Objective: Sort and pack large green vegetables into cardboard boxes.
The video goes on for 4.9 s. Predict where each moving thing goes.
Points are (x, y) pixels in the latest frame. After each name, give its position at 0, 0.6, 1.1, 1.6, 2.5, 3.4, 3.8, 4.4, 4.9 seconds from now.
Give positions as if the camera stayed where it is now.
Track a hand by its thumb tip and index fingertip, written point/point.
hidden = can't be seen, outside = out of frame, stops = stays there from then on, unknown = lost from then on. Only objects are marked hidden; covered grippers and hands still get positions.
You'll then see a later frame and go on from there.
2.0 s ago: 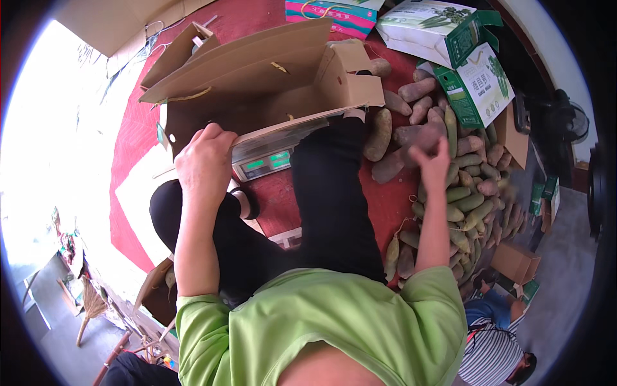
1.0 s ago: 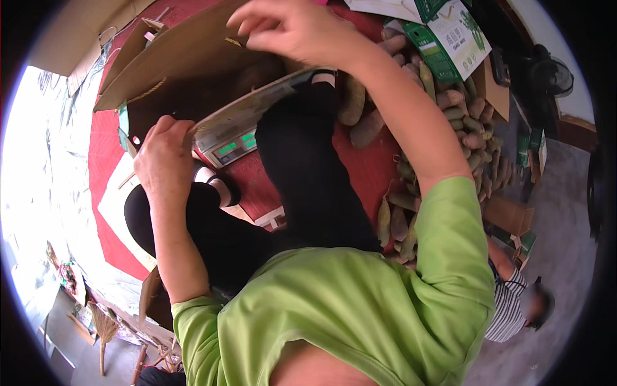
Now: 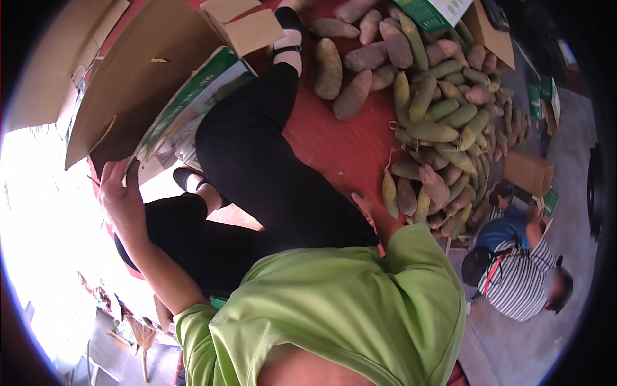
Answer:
open green and white cardboard radish box: (166, 92) (160, 93) (154, 94) (155, 97) (167, 88) (161, 90) (153, 96) (145, 105) (138, 112)
large green radish with root tail: (349, 193) (358, 179) (376, 48) (179, 6) hidden (223, 90) stops
long purple radish: (353, 95) (353, 95) (353, 95) (353, 95) (353, 95) (363, 108) (361, 114) outside (176, 103)
left hand: (134, 161)/(131, 156) (145, 158)/(145, 152) (148, 158)/(151, 153) (149, 157)/(150, 150) (143, 159)/(142, 155) (149, 166)/(148, 156) (152, 157)/(153, 151) (156, 159)/(156, 155) (159, 165)/(161, 159)
right hand: (353, 197)/(357, 201) (352, 183)/(361, 176) (386, 58)/(417, 33) (164, 17)/outside (372, 93)/(379, 94) (376, 101)/(382, 91) (374, 113)/(380, 98) outside (162, 112)/(161, 91)

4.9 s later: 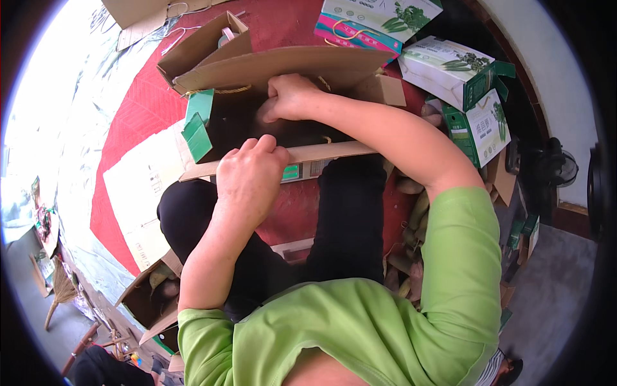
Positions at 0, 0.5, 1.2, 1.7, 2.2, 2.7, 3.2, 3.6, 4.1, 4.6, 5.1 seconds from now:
open green and white cardboard radish box: (284, 108) (305, 115) (309, 109) (310, 108) (310, 102) (299, 106) (286, 102) (296, 111) (317, 107) stops
long purple radish: (270, 116) (282, 124) (282, 124) (282, 124) (282, 124) (282, 124) hidden hidden hidden hidden hidden
large brownish-green radish: (387, 160) (387, 160) (387, 160) (388, 156) (390, 172) (451, 137) (309, 118) (314, 129) (314, 119) stops
left hand: (271, 166)/(275, 162) (263, 159)/(269, 152) (256, 155)/(258, 150) (252, 156)/(257, 148) (260, 161)/(265, 150) (270, 163)/(270, 156) (270, 158)/(271, 154) (268, 157)/(272, 152) (274, 149)/(272, 144) (263, 147)/(260, 139) (269, 154)/(267, 148)
right hand: (270, 118)/(275, 99) (376, 63)/(368, 39) (370, 181)/(377, 182) (362, 168)/(380, 177) (391, 179)/(385, 182) (467, 170)/(467, 152) (324, 116)/(333, 92) (326, 114)/(324, 95) (460, 155)/(458, 144) (427, 235)/(424, 240) (432, 232)/(426, 237)

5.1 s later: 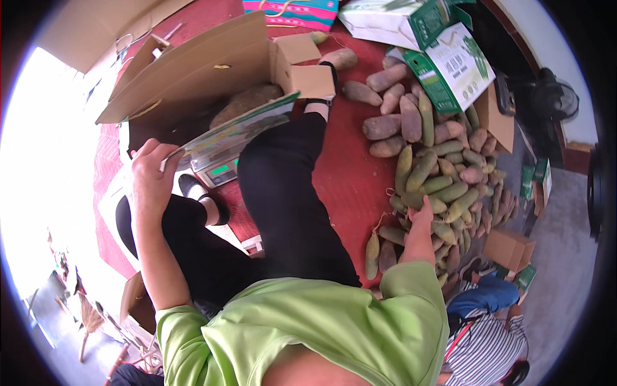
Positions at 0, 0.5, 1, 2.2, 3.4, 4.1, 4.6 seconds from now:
open green and white cardboard radish box: (207, 99) (201, 100) (189, 111) (205, 102) (191, 110) (180, 114) (202, 119)
tapered green radish: (424, 202) (402, 120) (197, 96) hidden (180, 139) (180, 139) hidden
pinkish-purple radish: (415, 249) (415, 249) (415, 249) (419, 240) (396, 127) (208, 109) hidden
left hand: (176, 155)/(175, 150) (182, 154)/(178, 153) (185, 152)/(181, 147) (162, 144)/(158, 137) (189, 167)/(182, 168) (182, 164)/(179, 158) (171, 155)/(171, 141)
right hand: (425, 194)/(421, 201) (398, 136)/(412, 114) (245, 97)/(227, 66) (410, 233)/(419, 224) (412, 141)/(435, 101) (228, 104)/(210, 79) (389, 133)/(389, 121)

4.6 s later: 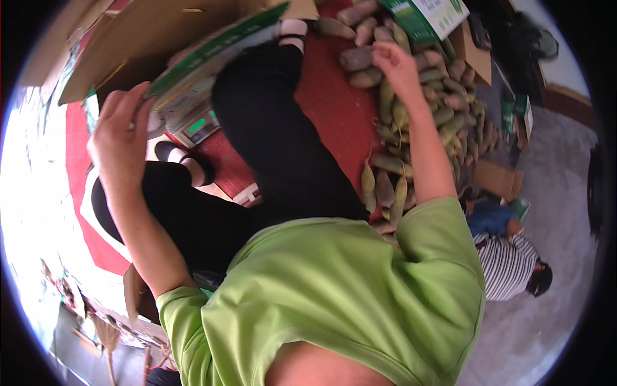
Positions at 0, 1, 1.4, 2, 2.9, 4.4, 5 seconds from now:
open green and white cardboard radish box: (178, 53) (172, 52) (191, 56) (189, 52) (183, 53) (158, 70) (160, 72)
left hand: (147, 100)/(145, 85) (130, 114)/(126, 100) (151, 98)/(141, 84) (155, 90)/(142, 86) (148, 92)/(136, 85) (143, 127)/(136, 121) (122, 194)/(114, 187)
right hand: (374, 56)/(373, 45) (353, 176)/(358, 165) (339, 177)/(340, 169) (368, 157)/(367, 152) (364, 143)/(362, 139) (132, 25)/(125, 30) outside

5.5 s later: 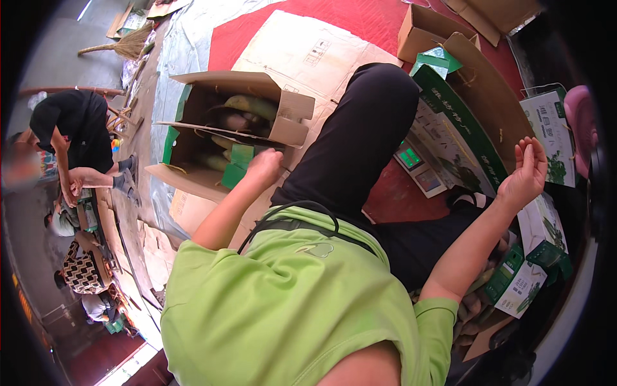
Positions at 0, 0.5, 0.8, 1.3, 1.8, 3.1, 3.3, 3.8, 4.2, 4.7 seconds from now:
open green and white cardboard radish box: (463, 121) (463, 121) (463, 121) (463, 121) (463, 121) (463, 121) (463, 121) (483, 122) (479, 119) (447, 61)
pinkish-purple radish: (485, 133) (485, 133) (485, 133) (485, 133) (485, 133) (485, 133) (485, 133) (485, 133) (440, 103) (372, 71)
open green and white cardboard radish box: (239, 109) (239, 109) (239, 109) (239, 109) (239, 109) (225, 141) (210, 116) stops
open green and white cardboard radish box: (207, 162) (210, 161) (203, 173) (169, 148) stops
left hand: (282, 163)/(283, 162) (272, 161)/(271, 153) (250, 201)/(249, 193) (291, 170)/(295, 156) (278, 136)/(281, 103) (234, 175)/(235, 165) (283, 116)/(291, 105) (460, 123)/(470, 116) (454, 121)/(460, 126) (401, 48)/(402, 52)

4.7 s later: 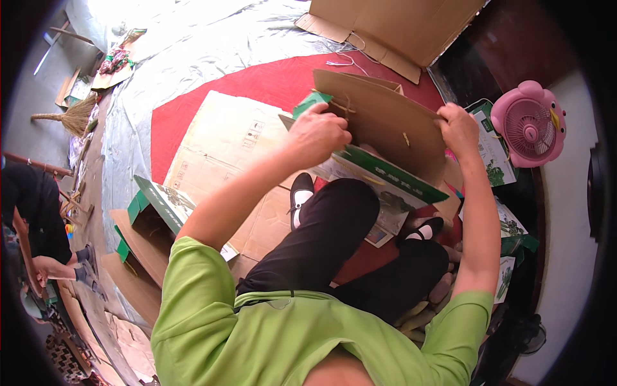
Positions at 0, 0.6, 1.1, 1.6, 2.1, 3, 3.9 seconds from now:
open green and white cardboard radish box: (378, 140) (230, 147) (203, 205) (239, 197) stops
pinkish-purple radish: (311, 169) (239, 156) hidden hidden hidden hidden hidden
white and green printed radish box: (511, 230) (511, 230) (511, 230) (511, 230) (511, 230) (510, 230) (494, 237)
left hand: (336, 142)/(338, 145) (173, 153)/(171, 158) (147, 191)/(152, 183) (251, 182)/(256, 176) (423, 227)/(431, 224) (394, 222)/(396, 218) (390, 222)/(393, 218)
right hand: (438, 120)/(442, 119) (276, 120)/(280, 116) (220, 181)/(225, 176) (431, 160)/(429, 158) (451, 261)/(449, 259) (476, 232)/(494, 235) (514, 257)/(505, 261)

